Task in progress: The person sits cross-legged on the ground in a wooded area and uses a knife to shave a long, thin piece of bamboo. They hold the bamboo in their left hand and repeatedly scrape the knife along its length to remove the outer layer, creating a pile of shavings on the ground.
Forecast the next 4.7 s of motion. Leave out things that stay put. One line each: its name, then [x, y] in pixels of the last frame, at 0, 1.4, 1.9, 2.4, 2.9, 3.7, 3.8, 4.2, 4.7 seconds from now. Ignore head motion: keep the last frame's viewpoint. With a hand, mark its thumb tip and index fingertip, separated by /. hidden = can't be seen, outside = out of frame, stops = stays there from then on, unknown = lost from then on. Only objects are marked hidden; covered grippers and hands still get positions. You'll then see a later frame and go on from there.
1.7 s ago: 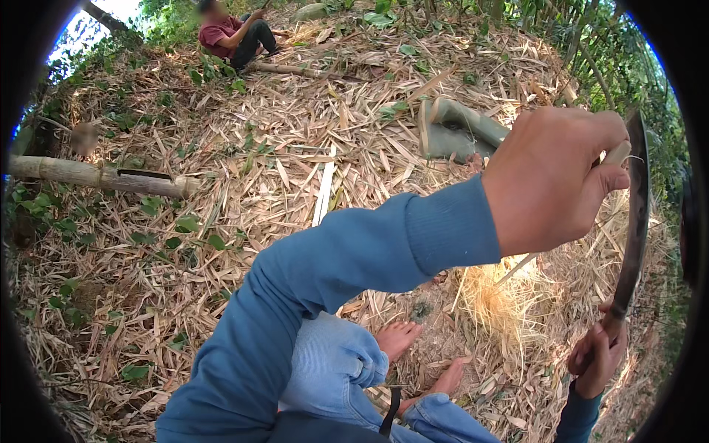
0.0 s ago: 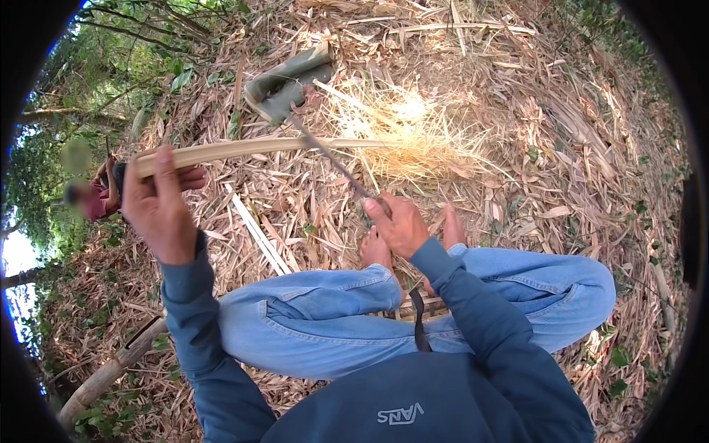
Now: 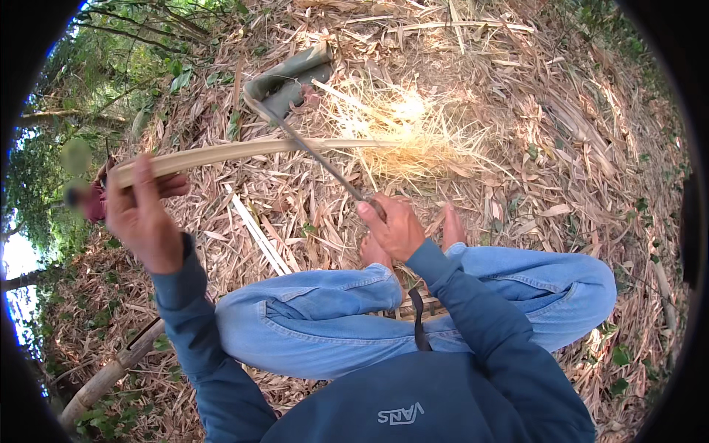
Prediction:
long bamboo strip: [260, 147] [291, 146] [296, 146] [254, 146] [265, 132] [254, 140] [247, 133] [253, 133] [244, 133]
long knife with wooden handle: [330, 168] [372, 166] [372, 170] [410, 171] [403, 163] [390, 173] [381, 171] [374, 173] [397, 185]
left hand: [126, 167]/[137, 155] [167, 168]/[185, 152] [165, 164]/[180, 153] [184, 149]/[201, 136] [236, 119]/[248, 109] [213, 134]/[234, 127] [217, 130]/[237, 123] [211, 126]/[230, 120] [207, 126]/[225, 120]
right hand: [363, 207]/[374, 217] [388, 197]/[394, 211] [388, 197]/[397, 209] [415, 187]/[414, 204] [412, 176]/[410, 197] [393, 211]/[404, 210] [389, 214]/[398, 209] [387, 215]/[394, 209] [400, 212]/[409, 213]

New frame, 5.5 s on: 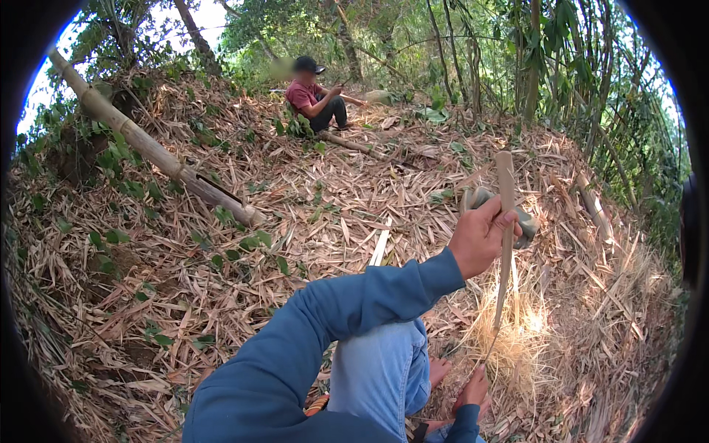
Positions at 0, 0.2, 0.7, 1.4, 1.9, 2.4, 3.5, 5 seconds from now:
long bamboo strip: [506, 246] [504, 252] [504, 247] [484, 259] [493, 271] [494, 254] [506, 259] [503, 268]
long knife with wooden handle: [487, 354] [486, 354] [486, 357] [478, 348] [485, 348] [486, 340] [513, 342] [485, 346]
left hand: [510, 216]/[514, 222] [509, 223]/[511, 228] [508, 218]/[511, 221] [480, 207]/[481, 203] [466, 184]/[472, 183] [472, 180]/[473, 172] [499, 215]/[503, 213] [496, 224]/[500, 225]
right hand: [484, 365]/[469, 378] [485, 366]/[469, 374] [480, 369]/[468, 379] [472, 366]/[462, 376] [478, 358]/[460, 365] [479, 356]/[458, 360] [487, 356]/[480, 362] [465, 365]/[466, 368]

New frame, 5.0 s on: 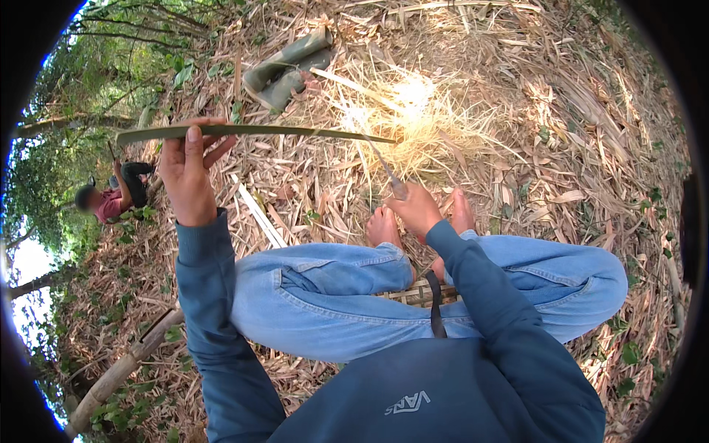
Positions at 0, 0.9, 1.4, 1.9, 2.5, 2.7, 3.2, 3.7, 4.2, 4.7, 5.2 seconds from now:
long knife with wooden handle: [385, 166] [368, 169] [380, 164] [343, 170] [379, 174] [386, 167] [404, 179] [357, 175] [381, 169] [413, 171] [361, 173]
left hand: [193, 129]/[204, 118] [192, 141]/[204, 133] [191, 138]/[202, 131] [192, 140]/[203, 133] [189, 138]/[202, 131] stops
right hand: [390, 202]/[397, 199] [384, 208]/[388, 206] [406, 200]/[408, 195] [372, 207]/[376, 201] [395, 202]/[400, 197] [403, 198]/[404, 195] [405, 200]/[413, 199] [370, 207]/[377, 203] [393, 202]/[396, 197] [410, 203]/[418, 202] [375, 206]/[381, 202]

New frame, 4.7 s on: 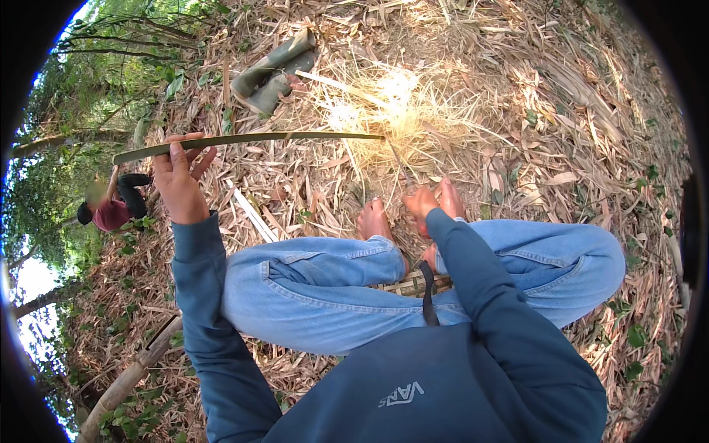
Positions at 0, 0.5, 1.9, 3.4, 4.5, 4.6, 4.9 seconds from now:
long bamboo strip: [250, 137] [243, 144] [234, 146] [240, 140] [236, 146] stops
long knife with wooden handle: [400, 164] [346, 168] [394, 167] [377, 161] [358, 164] [359, 165] [344, 166]
left hand: [173, 144]/[181, 136] [177, 147]/[185, 136] [150, 157]/[157, 148] [166, 146]/[173, 139] [186, 144]/[184, 140] stops
right hand: [400, 195]/[407, 194] [361, 200]/[366, 195] [395, 195]/[401, 195] [394, 194]/[399, 191] [372, 203]/[379, 203] [369, 205]/[375, 205] [359, 208]/[363, 202]

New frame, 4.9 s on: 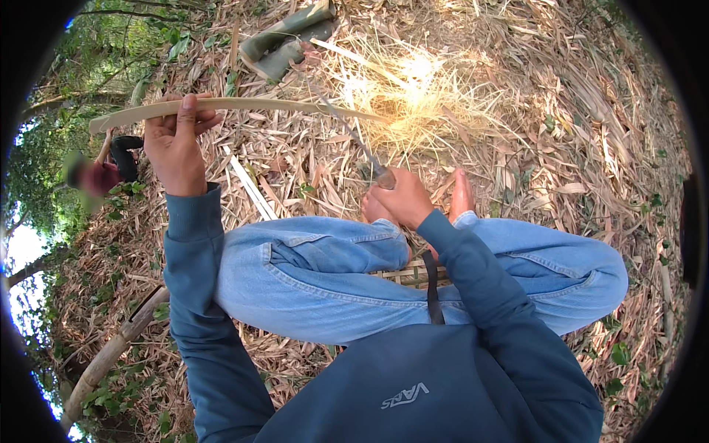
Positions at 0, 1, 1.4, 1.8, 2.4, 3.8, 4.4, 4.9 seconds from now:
long bamboo strip: [244, 103] [247, 99] [255, 101] stops
long knife with wooden handle: [359, 142] [325, 138] [345, 129] [345, 136] [352, 135] [353, 145] [360, 144] [349, 140]
left hand: [190, 95]/[186, 90] [192, 93]/[196, 85] [199, 96]/[204, 89] [195, 97]/[199, 89] [193, 95]/[197, 90] [208, 91]/[223, 94] stops

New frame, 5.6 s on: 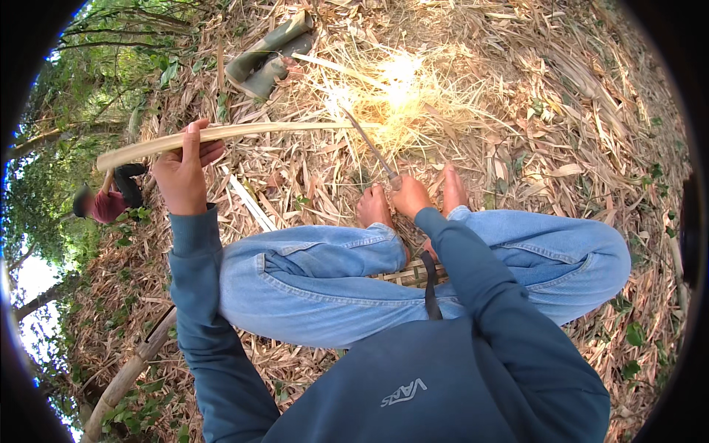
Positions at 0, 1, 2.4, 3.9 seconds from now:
long bamboo strip: [239, 130] [237, 130] [213, 144] [238, 132]
long knife with wooden handle: [373, 150] [386, 148] [388, 160] [350, 147]
left hand: [188, 125]/[202, 122] [197, 124]/[209, 121] [224, 131]/[238, 129] [226, 132]/[230, 124]
right hand: [382, 187]/[391, 187] [386, 186]/[393, 182] [385, 183]/[394, 183] [365, 189]/[369, 184]

